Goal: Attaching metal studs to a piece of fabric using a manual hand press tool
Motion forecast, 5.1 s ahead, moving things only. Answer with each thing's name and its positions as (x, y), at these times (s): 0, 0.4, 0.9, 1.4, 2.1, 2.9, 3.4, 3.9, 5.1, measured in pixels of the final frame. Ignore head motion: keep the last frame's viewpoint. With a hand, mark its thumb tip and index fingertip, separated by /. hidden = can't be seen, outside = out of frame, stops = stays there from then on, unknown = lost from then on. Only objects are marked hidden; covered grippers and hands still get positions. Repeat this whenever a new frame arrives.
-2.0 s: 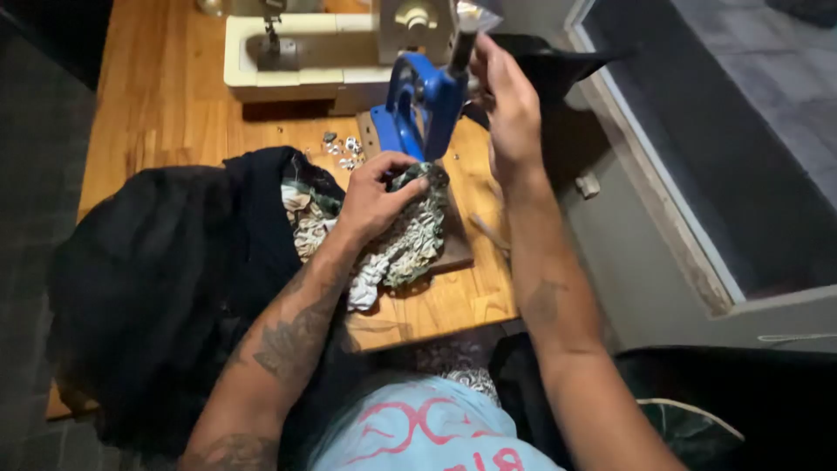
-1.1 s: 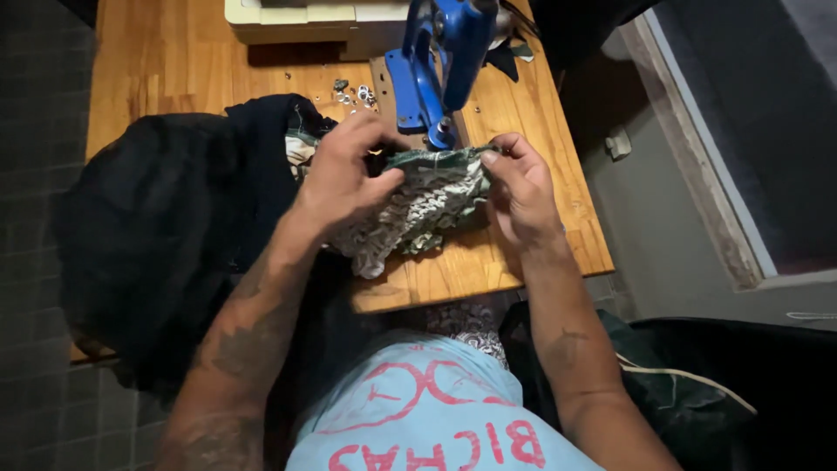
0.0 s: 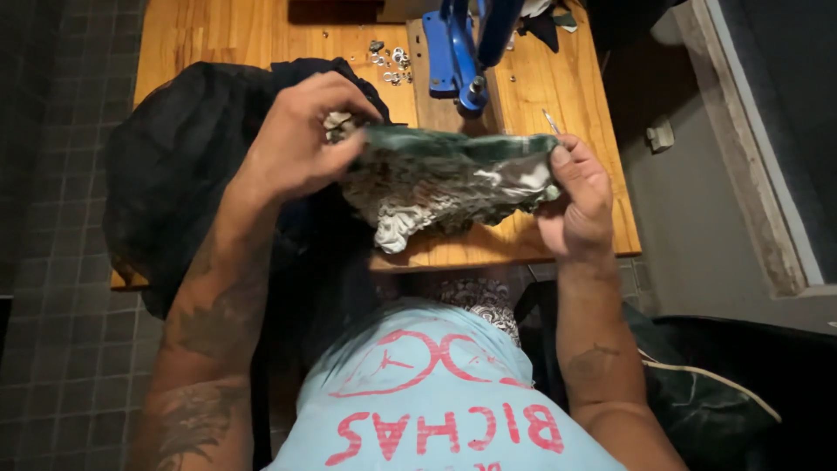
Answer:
white ruffled fabric with green band: (438, 183) (433, 182) (416, 196) (410, 192) (409, 190) (411, 191) (420, 198) stops
small metal stud: hidden hidden hidden hidden hidden (389, 54) (472, 79) stops
left hand: (356, 133)/(375, 121) (397, 168)/(398, 111) (381, 114)/(376, 116) (395, 71)/(386, 71) (402, 99)/(394, 82) (408, 57)/(412, 54) (473, 73)/(471, 71) (481, 80)/(481, 74) (475, 89)/(478, 68)
right hand: (556, 153)/(550, 147) (542, 153)/(542, 151) (497, 175)/(499, 170) (493, 186)/(497, 179) (491, 185)/(495, 178) stops

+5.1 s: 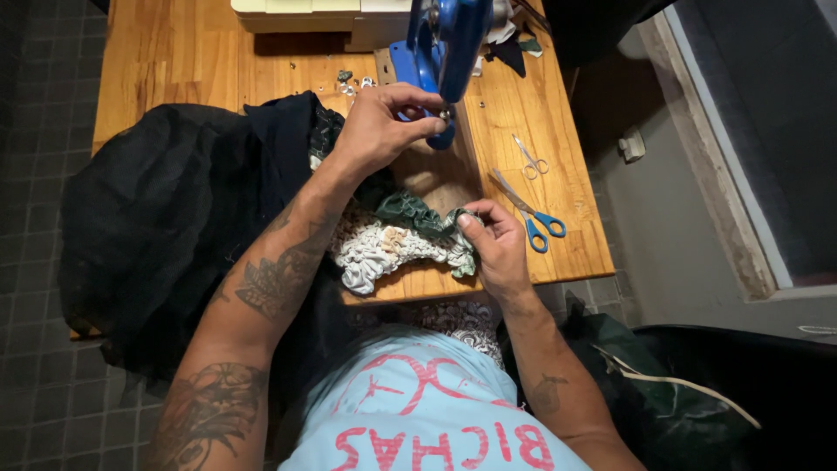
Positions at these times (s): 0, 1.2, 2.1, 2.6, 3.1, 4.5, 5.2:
white ruffled fabric with green band: (396, 235) (413, 232) (410, 208) (404, 202) (415, 188) (425, 186) (417, 187)
left hand: (442, 125)/(444, 105) (426, 182)/(429, 191) (439, 150)/(439, 145) (436, 133)/(437, 131) (435, 109)/(433, 119) (438, 112)/(431, 125) (439, 111)/(428, 124)
right hand: (460, 218)/(461, 212) (469, 218)/(468, 212) (469, 157)/(461, 155) (441, 151)/(441, 141) (474, 120)/(462, 122) (481, 106)/(466, 117) (456, 109)/(455, 114)

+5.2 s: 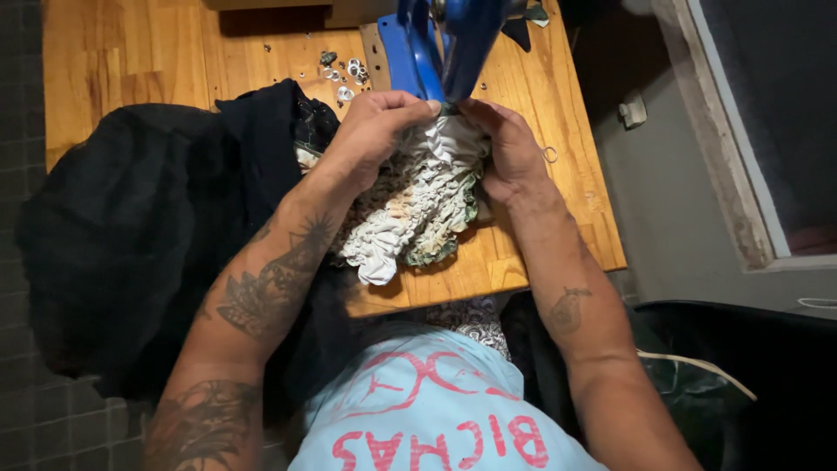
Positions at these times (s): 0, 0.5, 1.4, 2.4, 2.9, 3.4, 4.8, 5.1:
white ruffled fabric with green band: (418, 194) (418, 198) (427, 200) (437, 214) (437, 217) (431, 225) stops
small silver scissors: (548, 153) (548, 153) (548, 153) (548, 153) hidden hidden (535, 152) (524, 138)
left hand: (440, 108)/(428, 123) (435, 120)/(430, 126) (448, 117)/(449, 98) (452, 124)/(444, 95) (444, 127)/(438, 93) (449, 135)/(410, 70) (434, 115)/(452, 111) (455, 97)/(458, 107)
right hand: (459, 105)/(457, 109) (462, 110)/(461, 115) (455, 108)/(463, 126) (456, 126)/(465, 128) (436, 125)/(432, 108) (445, 122)/(440, 95) (540, 152)/(542, 167) (521, 144)/(531, 142)

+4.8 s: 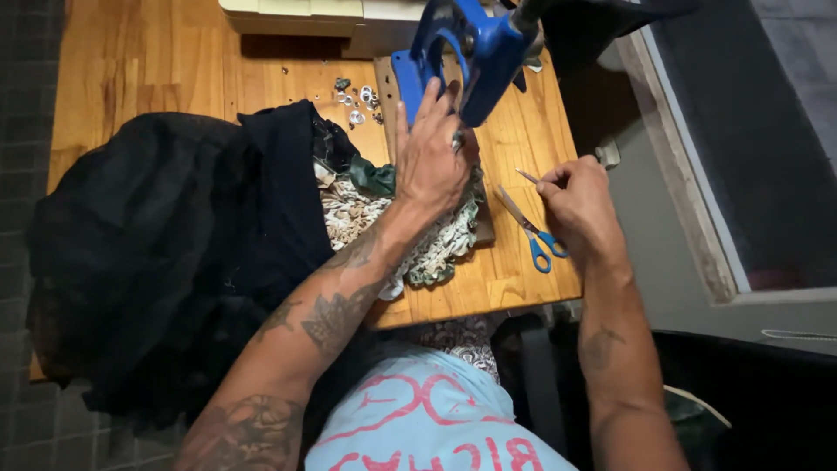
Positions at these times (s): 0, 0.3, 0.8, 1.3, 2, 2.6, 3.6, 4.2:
small silver scissors: (539, 182) (532, 168) (483, 174) (492, 154) (488, 152) (484, 136) (479, 153) (478, 149)
left hand: (447, 143)/(463, 141) (471, 128)/(469, 138) (460, 137)/(466, 141) (469, 132)/(468, 140) (477, 131)/(467, 139) (465, 133)/(468, 135) (459, 139)/(468, 138) (479, 131)/(467, 143)
right hand: (541, 183)/(542, 196) (525, 174)/(534, 173) (497, 194)/(477, 156) (509, 151)/(478, 148) (510, 145)/(480, 146) (493, 130)/(474, 146) (498, 156)/(487, 169) (492, 153)/(481, 162)

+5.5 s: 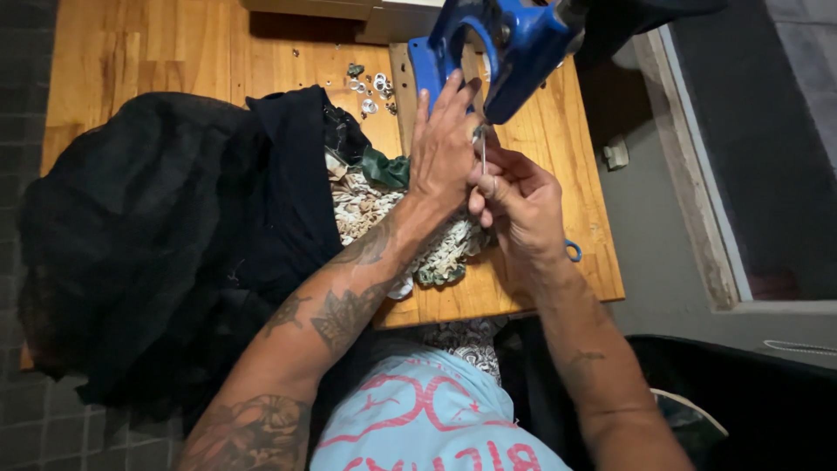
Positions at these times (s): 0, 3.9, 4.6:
white ruffled fabric with green band: (442, 246) (435, 228) (449, 224)
small silver scissors: (484, 162) (551, 200) (551, 200)
metal lever of the blue hand press: hidden (688, 43) (807, 110)
right hand: (477, 179)/(478, 150) outside outside/(828, 231)

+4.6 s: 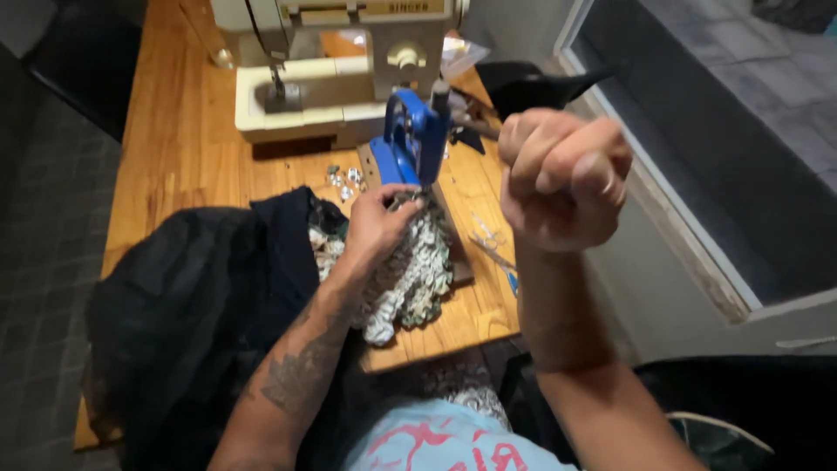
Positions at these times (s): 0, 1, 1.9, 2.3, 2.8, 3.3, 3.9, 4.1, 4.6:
white ruffled fabric with green band: (412, 268) (404, 273) (398, 273) (400, 280) (405, 285) (409, 307) (406, 323) (406, 319) (410, 315)
metal lever of the blue hand press: (487, 130) (441, 21) hidden hidden hidden hidden hidden hidden hidden
left hand: (420, 202)/(419, 190) (419, 204)/(419, 192) (413, 214)/(414, 189) (395, 246)/(401, 224) (387, 252)/(408, 244) (421, 291)/(408, 284) (424, 297)/(417, 296) (426, 281)/(420, 290) (433, 292)/(429, 288)
right hand: (585, 165)/(549, 190) outside (424, 217)/(433, 208) (466, 243)/(465, 236) (457, 259)/(455, 253) (462, 287)/(458, 282) (464, 299)/(459, 296) (466, 287)/(462, 285) (457, 280)/(457, 278)

